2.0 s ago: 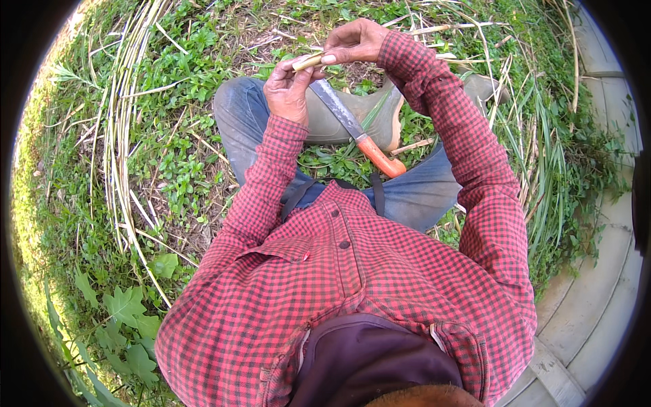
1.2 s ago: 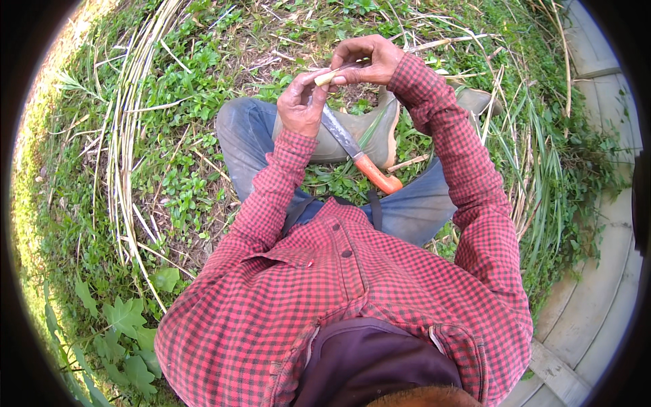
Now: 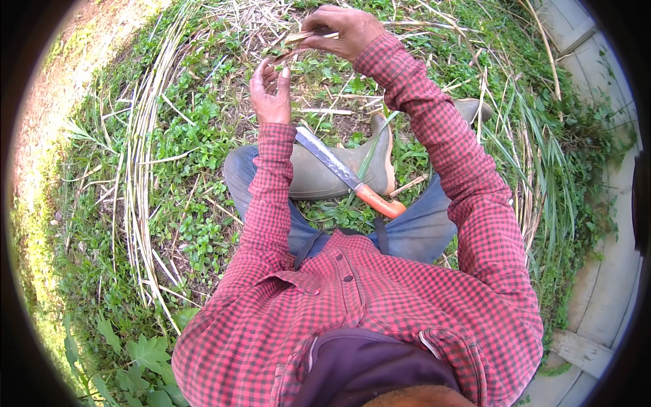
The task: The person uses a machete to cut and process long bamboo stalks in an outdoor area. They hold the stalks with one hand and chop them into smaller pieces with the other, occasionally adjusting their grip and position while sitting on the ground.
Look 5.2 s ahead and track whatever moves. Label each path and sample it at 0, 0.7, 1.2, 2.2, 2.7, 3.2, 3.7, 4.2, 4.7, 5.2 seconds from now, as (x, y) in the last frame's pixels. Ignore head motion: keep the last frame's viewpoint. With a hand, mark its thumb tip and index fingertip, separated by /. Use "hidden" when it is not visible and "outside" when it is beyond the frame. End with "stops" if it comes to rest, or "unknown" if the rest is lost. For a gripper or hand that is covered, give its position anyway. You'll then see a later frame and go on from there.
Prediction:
machete with orange handle: (348, 176) (348, 176) (348, 176) (342, 173) (348, 161) (342, 110) (380, 83) (358, 100) (373, 120) (382, 116)
thin pale bamboo stalk: (392, 24) (384, 39) (373, 40) (365, 47) (376, 51) (374, 54) (369, 63) (375, 60) (363, 66) (378, 68)
left hand: (287, 73)/(271, 63) (277, 73)/(272, 69) (276, 73)/(274, 68) (267, 88)/(265, 81) (289, 86)/(282, 85) (297, 82)/(286, 97) (280, 101)/(271, 109) (289, 101)/(276, 100) (281, 110)/(271, 110) (295, 112)/(286, 105)
right hand: (304, 46)/(308, 30) (295, 70)/(287, 63) (296, 67)/(287, 62) (360, 173)/(372, 158) (359, 189)/(362, 179) (367, 148)/(381, 137) (395, 114)/(403, 110) (403, 126)/(409, 118) (419, 153)/(420, 140) (425, 147)/(427, 135)

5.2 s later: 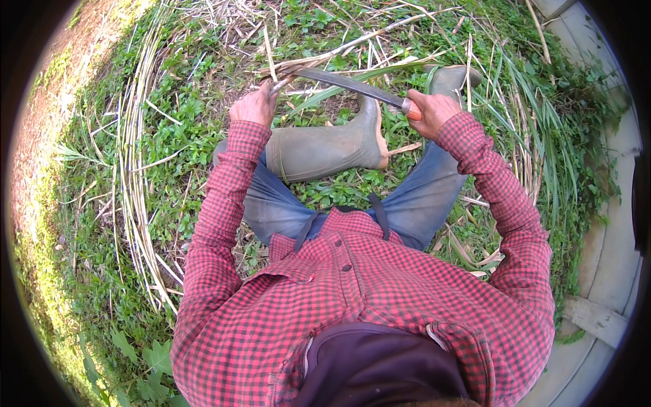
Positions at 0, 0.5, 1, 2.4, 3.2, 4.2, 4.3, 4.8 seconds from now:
machete with orange handle: (366, 90) (341, 78) (377, 67) (426, 122) (430, 131) (530, 159) (528, 161) (512, 157)
thin pale bamboo stalk: (356, 42) (347, 57) (325, 71) (342, 56) (342, 86) hidden hidden hidden
left hand: (277, 96)/(267, 91) (267, 118)/(255, 119) (226, 151)/(214, 152) (238, 136)/(235, 131) (299, 129)/(290, 118) (149, 152)/(142, 141) (173, 164)/(168, 155) (167, 173)/(164, 168)
right hand: (413, 115)/(414, 103) (393, 103)/(396, 92) (401, 97)/(407, 91) (412, 154)/(416, 156) (417, 155)/(420, 157) (512, 174)/(519, 180) (514, 177)/(520, 186) (507, 180)/(514, 182)

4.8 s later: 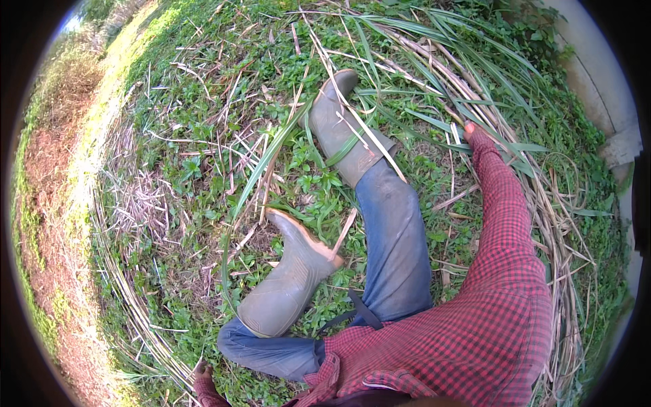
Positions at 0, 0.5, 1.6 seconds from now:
machete with orange handle: (454, 104) (521, 2) (484, 169)
long yellow-green bamboo stalk with dry sheaths: hidden (548, 53) (326, 113)
left hand: (208, 361)/(204, 357) (206, 313)/(195, 302) (288, 93)/(287, 93)
right hand: (467, 131)/(475, 123) (539, 57)/(548, 55) (446, 255)/(465, 239)

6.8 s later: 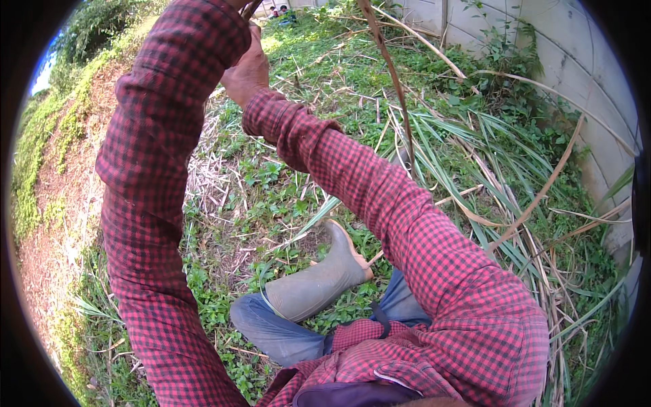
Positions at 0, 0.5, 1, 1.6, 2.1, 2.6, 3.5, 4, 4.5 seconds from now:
machete with orange handle: (247, 14) (198, 35) (182, 78) (223, 192) (347, 184) (361, 191) (268, 271) (287, 202) (300, 239)
long yellow-green bamboo stalk with dry sheaths: (254, 5) (201, 44) (163, 84) (107, 209) (153, 123) hidden (213, 319) (238, 296) (213, 273)
right hand: (219, 60)/(245, 25) (196, 78)/(217, 38) (185, 79)/(175, 39) (271, 217)/(270, 205) (349, 215)/(354, 210) (365, 222)/(370, 220) (288, 271)/(293, 257) (301, 211)/(309, 204) (311, 246)/(319, 234)

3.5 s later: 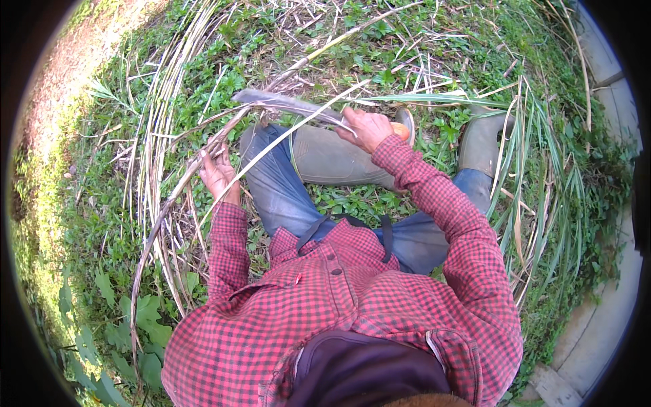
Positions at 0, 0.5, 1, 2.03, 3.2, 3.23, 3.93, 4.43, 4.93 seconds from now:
machete with orange handle: (320, 113) (386, 64) (369, 106) (375, 90) (341, 128) (334, 135) (430, 91) (388, 110) (439, 67)
long yellow-green bamboo stalk with dry sheaths: (226, 130) (269, 119) (262, 80) (272, 130) (277, 133) (275, 134) (327, 151) (332, 156) (337, 148)
left hand: (203, 151)/(208, 145) (221, 165)/(225, 160) (275, 202)/(288, 185) (221, 179)/(212, 180) (244, 172)/(229, 176) (242, 171)/(228, 177) (290, 195)/(282, 199) (297, 205)/(289, 204) (291, 203)/(283, 198)
right hand: (341, 127)/(356, 118) (394, 83)/(405, 83) (376, 120)/(390, 115) (384, 112)/(396, 107) (362, 148)/(372, 136) (361, 147)/(371, 136) (445, 99)/(451, 91) (414, 97)/(423, 87) (449, 75)/(454, 71)

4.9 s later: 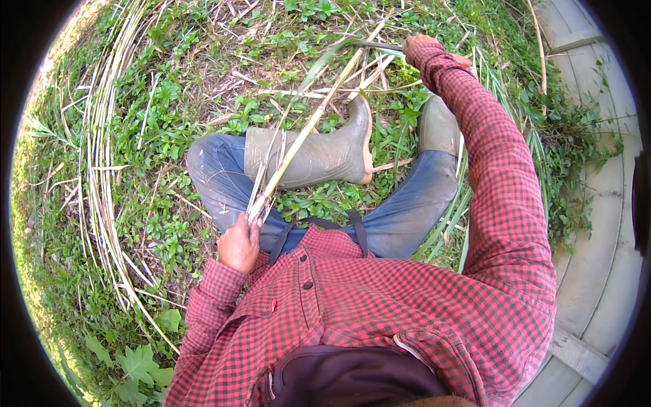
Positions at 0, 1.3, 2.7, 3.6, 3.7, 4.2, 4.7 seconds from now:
machete with orange handle: (392, 48) (261, 44) (382, 36) (332, 51) (305, 96) (364, 50) (406, 53)
long yellow-green bamboo stalk with dry sheaths: (293, 153) (218, 90) (246, 120) (261, 96) (261, 96) (264, 114) (251, 135)
left hand: (256, 222)/(246, 217) (170, 150)/(164, 170) (186, 229)/(179, 241) (242, 136)/(223, 149) (235, 140)/(222, 148) (189, 238)/(182, 253) (181, 251)/(173, 257)
right hand: (404, 55)/(409, 50) (276, 104)/(288, 89) (357, 45)/(352, 47) (337, 103)/(349, 93) (340, 119)/(348, 105) (388, 81)/(392, 73) (414, 77)/(416, 76)

